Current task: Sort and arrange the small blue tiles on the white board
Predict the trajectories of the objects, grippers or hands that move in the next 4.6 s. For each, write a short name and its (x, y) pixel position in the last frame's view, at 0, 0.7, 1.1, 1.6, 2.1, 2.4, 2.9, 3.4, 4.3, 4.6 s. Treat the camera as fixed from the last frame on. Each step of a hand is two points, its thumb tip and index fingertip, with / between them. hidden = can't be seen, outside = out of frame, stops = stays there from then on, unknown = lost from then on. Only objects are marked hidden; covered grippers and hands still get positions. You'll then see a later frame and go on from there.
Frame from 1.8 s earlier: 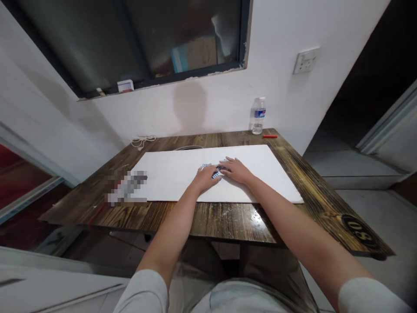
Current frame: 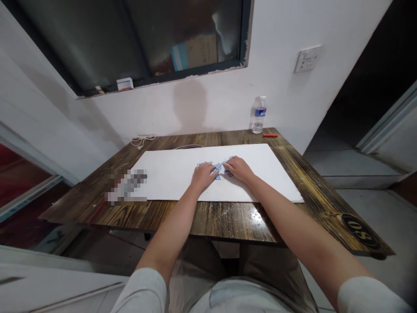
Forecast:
left hand: (218, 172)/(217, 167) (217, 170)/(217, 171) (216, 168)/(214, 175) (218, 172)/(217, 167) (218, 172)/(216, 167) (216, 170)/(215, 171) (220, 174)/(219, 167) (217, 171)/(216, 169) (229, 185)/(234, 185) (219, 174)/(223, 174)
right hand: (223, 164)/(225, 170) (222, 168)/(218, 168) (222, 170)/(218, 166) (221, 169)/(219, 169) (222, 169)/(218, 169) (222, 171)/(217, 167) (220, 172)/(218, 165) (221, 172)/(219, 166) (228, 162)/(230, 161) (232, 155)/(234, 169)

